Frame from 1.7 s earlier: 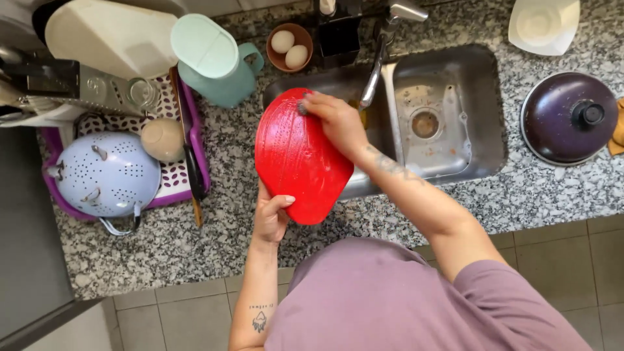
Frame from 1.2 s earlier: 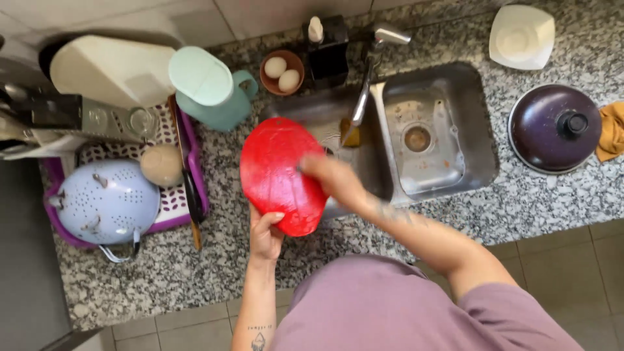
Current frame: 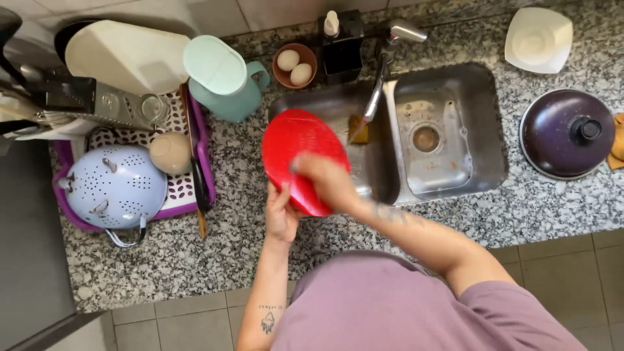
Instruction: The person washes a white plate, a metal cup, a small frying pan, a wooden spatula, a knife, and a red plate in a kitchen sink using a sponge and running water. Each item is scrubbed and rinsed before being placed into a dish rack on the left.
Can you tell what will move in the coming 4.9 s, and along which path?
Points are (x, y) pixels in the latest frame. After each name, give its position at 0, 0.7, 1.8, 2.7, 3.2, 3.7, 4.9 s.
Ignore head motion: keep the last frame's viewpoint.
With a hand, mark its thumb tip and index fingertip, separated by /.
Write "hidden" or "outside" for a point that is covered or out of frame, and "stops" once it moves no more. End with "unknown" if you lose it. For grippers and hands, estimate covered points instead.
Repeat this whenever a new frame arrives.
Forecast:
red oval plastic plate: (304, 162) (310, 169) (309, 164) (306, 159) (298, 160) (310, 168) (320, 177)
steel wool scrubber: (293, 167) (316, 136) (309, 185) (316, 196) (308, 161) (309, 126) (308, 135)
left hand: (287, 184)/(282, 171) (297, 197)/(283, 175) (306, 193)/(300, 176) (316, 201)/(305, 177) (302, 208)/(294, 189) (303, 211)/(299, 190) (311, 217)/(309, 194)
right hand: (310, 168)/(295, 165) (327, 145)/(314, 138) (322, 195)/(313, 179) (319, 198)/(318, 188) (316, 162)/(309, 165) (318, 136)/(309, 139) (311, 135)/(303, 137)

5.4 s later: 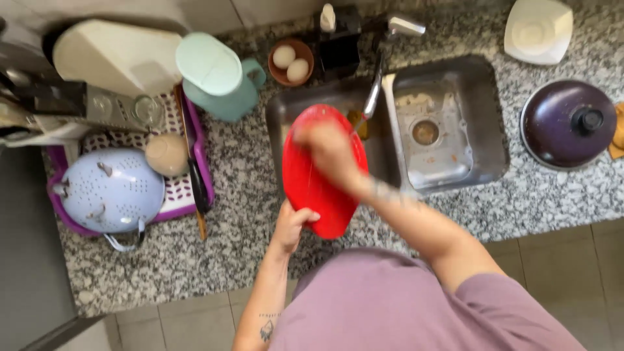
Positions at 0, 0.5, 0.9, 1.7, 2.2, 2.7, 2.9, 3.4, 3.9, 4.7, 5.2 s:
red oval plastic plate: (323, 173) (328, 163) (325, 171) (308, 167) (305, 172) (304, 167) (277, 161) (298, 163) (309, 172) (337, 144) (362, 135)
steel wool scrubber: hidden hidden hidden (290, 110) (312, 115) (297, 104) (314, 172) (325, 137) (320, 116) hidden hidden
left hand: (317, 215)/(314, 196) (317, 209)/(316, 191) (312, 212)/(309, 191) (309, 214)/(304, 198) (306, 217)/(300, 201) (303, 213)/(297, 195) (285, 205)/(278, 187) (295, 210)/(291, 193) (300, 214)/(298, 197) (314, 175)/(314, 150) (376, 130)/(367, 105)
right hand: (304, 140)/(297, 144) (298, 158)/(287, 165) (292, 164)/(283, 171) (295, 114)/(290, 113) (312, 113)/(307, 112) (302, 115)/(296, 115) (321, 169)/(312, 171) (330, 141)/(321, 144) (323, 118)/(318, 118) (372, 111)/(366, 113) (403, 133)/(391, 137)

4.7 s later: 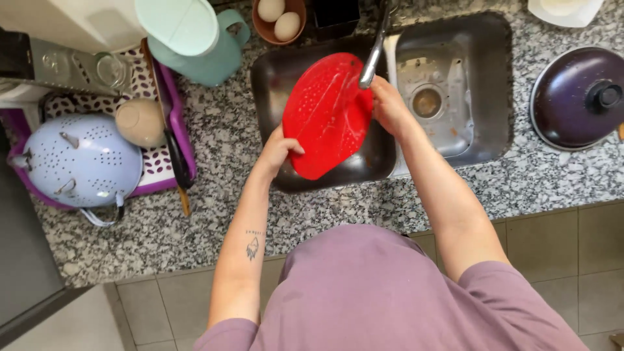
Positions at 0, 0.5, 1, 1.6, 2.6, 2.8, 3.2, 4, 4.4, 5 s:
red oval plastic plate: (328, 115) (355, 106) (344, 92) (300, 127) (333, 135) (333, 133) (332, 141) (332, 139) (327, 133) (318, 136)
steel wool scrubber: hidden hidden hidden (352, 124) (307, 90) (297, 116) (304, 94) (293, 120) (288, 98) (303, 90)
left hand: (302, 150)/(302, 122) (371, 101)/(361, 72) (306, 98)/(307, 94) (292, 132)/(286, 124) (316, 139)/(314, 128) (313, 135)/(314, 124) (315, 141)/(313, 131) (314, 142)/(311, 126) (315, 137)/(309, 123) (312, 140)/(304, 121)
right hand: (367, 78)/(360, 80) (400, 104)/(387, 109) (401, 99)/(382, 103) (350, 133)/(353, 124) (305, 103)/(308, 99) (299, 119)/(302, 115) (304, 105)/(307, 107) (297, 125)/(300, 122) (294, 113)/(297, 111) (299, 99)/(305, 96)

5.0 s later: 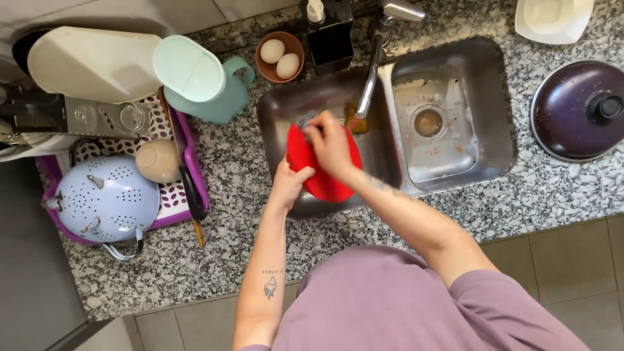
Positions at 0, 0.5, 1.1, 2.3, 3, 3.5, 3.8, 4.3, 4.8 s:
red oval plastic plate: (324, 164) (327, 166) (311, 148) (347, 135) (325, 143) (364, 135) (360, 130) (318, 166) (124, 63)
steel wool scrubber: (308, 123) (306, 117) (343, 135) hidden hidden hidden hidden (342, 135) (342, 135)
left hand: (318, 168)/(311, 151) (319, 170)/(312, 152) (307, 165)/(296, 146) (323, 164)/(318, 156) (275, 165)/(274, 157) (318, 175)/(306, 160) (307, 146)/(293, 131) (273, 182)/(279, 181) (69, 219)/(48, 209)
right hand: (305, 131)/(310, 128) (302, 127)/(307, 123) (341, 135)/(346, 132) (397, 127)/(395, 120) (390, 118)/(378, 125) (412, 120)/(413, 107) (414, 141)/(419, 129) (349, 173)/(347, 165) (148, 122)/(132, 110)

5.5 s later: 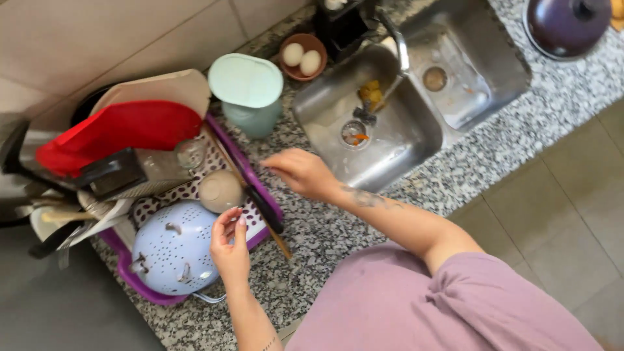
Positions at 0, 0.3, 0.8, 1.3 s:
left hand: (241, 222)/(237, 214) (312, 200)/(310, 192) (408, 150)/(405, 143) (430, 122)/(425, 116)
right hand: (271, 172)/(264, 165) (407, 154)/(402, 152) (476, 69)/(474, 63) outside

